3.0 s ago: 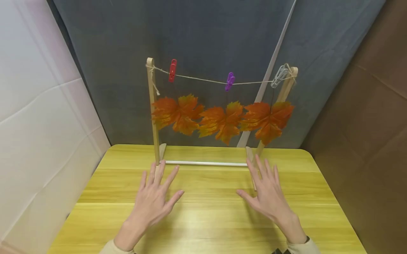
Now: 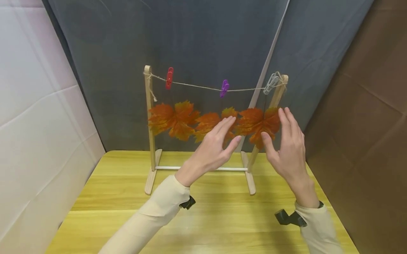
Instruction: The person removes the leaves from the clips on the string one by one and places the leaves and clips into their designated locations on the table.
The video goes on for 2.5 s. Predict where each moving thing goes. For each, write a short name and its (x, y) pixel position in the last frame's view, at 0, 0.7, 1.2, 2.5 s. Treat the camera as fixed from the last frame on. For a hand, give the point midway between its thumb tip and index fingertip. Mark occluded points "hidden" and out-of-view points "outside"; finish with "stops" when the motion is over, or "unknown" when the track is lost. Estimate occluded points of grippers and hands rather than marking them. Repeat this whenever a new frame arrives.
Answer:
left hand: (229, 128) (240, 117) (245, 108) (257, 105)
right hand: (261, 122) (259, 101) (259, 84) (264, 76)

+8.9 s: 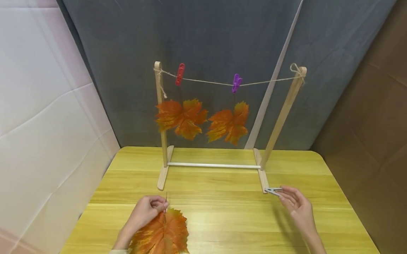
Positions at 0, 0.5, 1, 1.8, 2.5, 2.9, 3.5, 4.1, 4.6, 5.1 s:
orange maple leaf: (163, 234) (156, 230) (151, 226) (152, 222) (151, 221) (139, 223) stops
pale gray-blue clothespin: (273, 191) (278, 193) (283, 195) stops
left hand: (160, 203) (147, 200) (140, 201) (140, 200) (140, 197) (141, 193) (146, 185) (158, 174) (167, 167) (181, 150)
right hand: (271, 192) (274, 193) (278, 194) (280, 195) (280, 195) (282, 189) (280, 176) (273, 165) (266, 156) (263, 143)

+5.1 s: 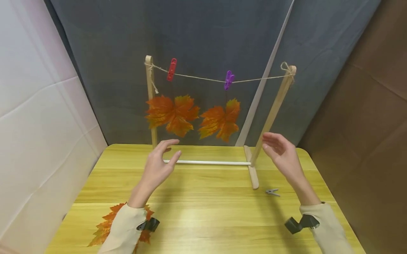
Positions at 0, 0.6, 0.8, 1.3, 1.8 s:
left hand: (172, 147) (189, 124) (193, 118) (205, 107) (216, 99)
right hand: (254, 140) (247, 124) (244, 118) (242, 97) (236, 83)

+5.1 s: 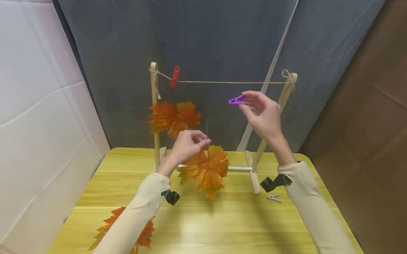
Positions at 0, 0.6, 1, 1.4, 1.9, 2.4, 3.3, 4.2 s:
orange maple leaf: (206, 169) (191, 192) (192, 206) (189, 218) (185, 226) stops
purple clothespin: (237, 100) (241, 119) (245, 131) (247, 147) (249, 165) (252, 181) (265, 202) (274, 208)
left hand: (201, 142) (186, 161) (184, 172) (183, 183) (178, 193) (177, 196) stops
right hand: (231, 101) (237, 121) (241, 132) (242, 148) (244, 166) (247, 181) (260, 202) (268, 207)

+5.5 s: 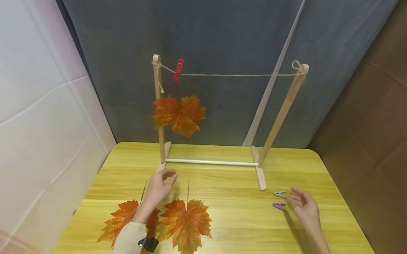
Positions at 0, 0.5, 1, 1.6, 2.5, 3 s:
left hand: (169, 173) (165, 161) (161, 153) (161, 141) (158, 109) (163, 95)
right hand: (279, 192) (271, 179) (258, 172) (251, 164) (236, 149) (224, 138)

